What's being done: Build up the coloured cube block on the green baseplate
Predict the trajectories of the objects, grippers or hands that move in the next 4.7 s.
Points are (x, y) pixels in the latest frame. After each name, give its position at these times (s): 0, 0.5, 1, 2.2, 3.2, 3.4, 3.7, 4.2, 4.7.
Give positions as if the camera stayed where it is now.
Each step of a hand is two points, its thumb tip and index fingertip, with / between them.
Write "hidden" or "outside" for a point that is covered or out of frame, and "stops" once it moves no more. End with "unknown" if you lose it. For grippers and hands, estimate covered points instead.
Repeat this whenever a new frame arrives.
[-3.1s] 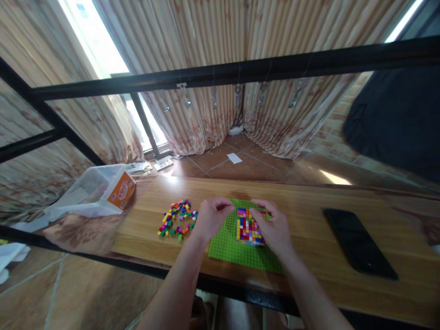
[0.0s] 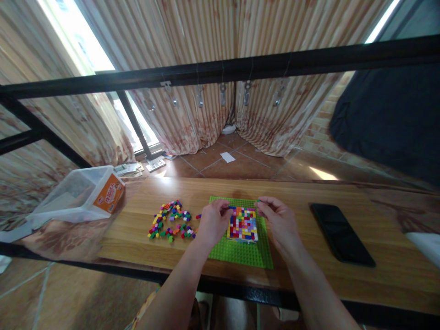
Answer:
small red brick: (198, 216) (198, 216) (198, 216) (198, 216) (198, 216) (198, 216) (201, 214) (207, 211) (212, 208)
left hand: (230, 211)/(232, 206) (233, 211)/(236, 207) (230, 209)/(237, 207) (226, 214)/(232, 216) (228, 215)/(230, 220) (228, 216)/(230, 220) (218, 212)/(224, 216) (197, 219)/(203, 218) (210, 211)/(215, 210)
right hand: (257, 201)/(258, 200) (254, 202)/(255, 200) (238, 212)/(236, 210) (233, 214)/(230, 210) (233, 209)/(232, 207) (232, 209)/(231, 207) (242, 205)/(241, 200) (246, 218)/(243, 206) (244, 213)/(240, 202)

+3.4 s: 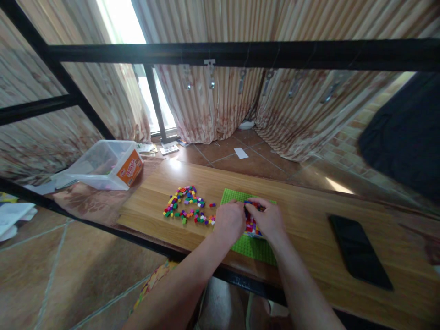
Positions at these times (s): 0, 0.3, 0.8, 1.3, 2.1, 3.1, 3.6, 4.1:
small red brick: (213, 205) (216, 204) (222, 201) (228, 198) (262, 207) (274, 204) hidden hidden
left hand: (242, 209)/(243, 213) (232, 204)/(237, 208) (210, 206)/(215, 206) (224, 201)/(229, 201) (261, 212)/(258, 204) (239, 208)/(239, 212) (238, 208)/(242, 211) (239, 210)/(243, 211)
right hand: (247, 203)/(245, 201) (259, 200)/(256, 196) (260, 214)/(257, 202) (259, 209)/(255, 198) (261, 210)/(258, 209) (272, 205)/(269, 202) (259, 208)/(250, 206) (260, 207)/(251, 207)

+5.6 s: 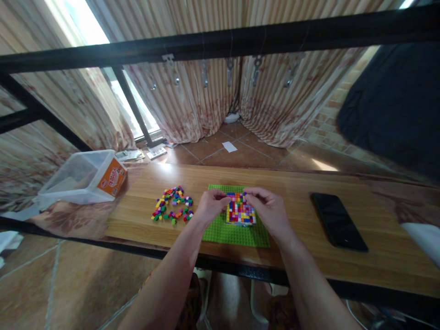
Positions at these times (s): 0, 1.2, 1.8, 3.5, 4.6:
left hand: (233, 199)/(228, 199) (241, 196)/(240, 193) (228, 189)/(231, 196) unknown

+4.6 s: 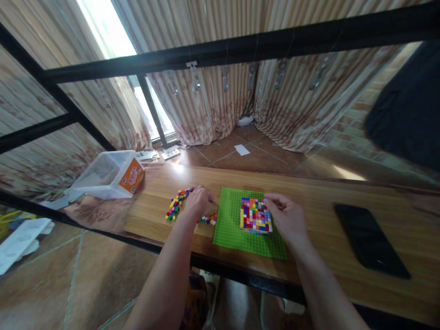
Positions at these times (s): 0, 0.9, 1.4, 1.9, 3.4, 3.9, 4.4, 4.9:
small white brick: hidden (240, 197) (251, 201) (270, 195) hidden hidden hidden hidden
left hand: (209, 204)/(213, 203) (240, 200)/(245, 197) (252, 204)/(256, 194) (236, 196)/(243, 196) (239, 201)/(244, 205) (239, 202)/(244, 205) (236, 198)/(243, 195) (244, 200)/(249, 187)
right hand: (265, 200)/(263, 198) (263, 197)/(258, 194) (255, 202)/(249, 204) (271, 198)/(265, 193) (250, 207)/(249, 206) (249, 207)/(251, 204) (258, 202)/(259, 198) (257, 203)/(250, 197)

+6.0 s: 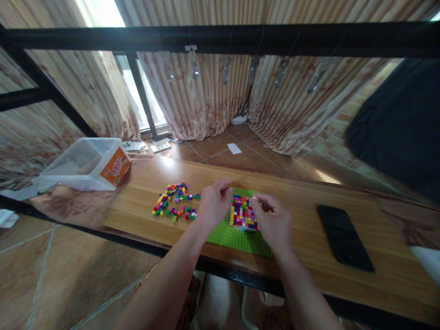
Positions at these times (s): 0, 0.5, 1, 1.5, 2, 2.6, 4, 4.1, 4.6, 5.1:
small dark green brick: hidden hidden hidden hidden hidden hidden (237, 193) (241, 195) (249, 198) (251, 198)
left hand: (230, 190)/(233, 184) (229, 193)/(234, 189) (229, 194)/(234, 192) (240, 201)/(237, 190) (240, 201)/(239, 190) (240, 202)/(240, 193) (237, 194)/(238, 190) (241, 196)/(243, 192) (251, 202)/(249, 198) (253, 201)/(251, 199)
right hand: (253, 200)/(250, 200) (247, 204)/(243, 204) (242, 205)/(241, 204) (242, 206)/(243, 201) (246, 204)/(244, 199) (245, 205)/(244, 198) (244, 216)/(245, 195) (248, 207)/(248, 194) (251, 202)/(247, 199) (251, 202)/(248, 198)

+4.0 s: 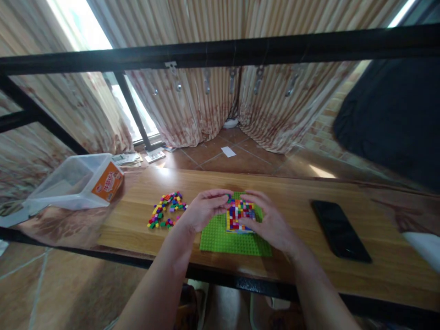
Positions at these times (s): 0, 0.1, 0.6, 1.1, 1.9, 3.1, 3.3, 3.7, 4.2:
small dark green brick: (230, 198) (234, 199) (242, 202) (245, 201) (248, 197) hidden hidden hidden hidden
left hand: (230, 199)/(232, 195) (234, 201)/(236, 197) (244, 205)/(243, 202) (246, 205)/(245, 203) (237, 194)/(233, 198) (229, 192)/(227, 195) (230, 192)/(228, 196) (231, 193)/(229, 199) (237, 197)/(236, 202)
right hand: (239, 220)/(239, 199) (242, 211)/(241, 198) (245, 206)/(240, 203) (245, 205)/(241, 201) (250, 204)/(244, 197) (243, 209)/(239, 208) (242, 209)/(238, 209) (239, 207)/(241, 202) unknown

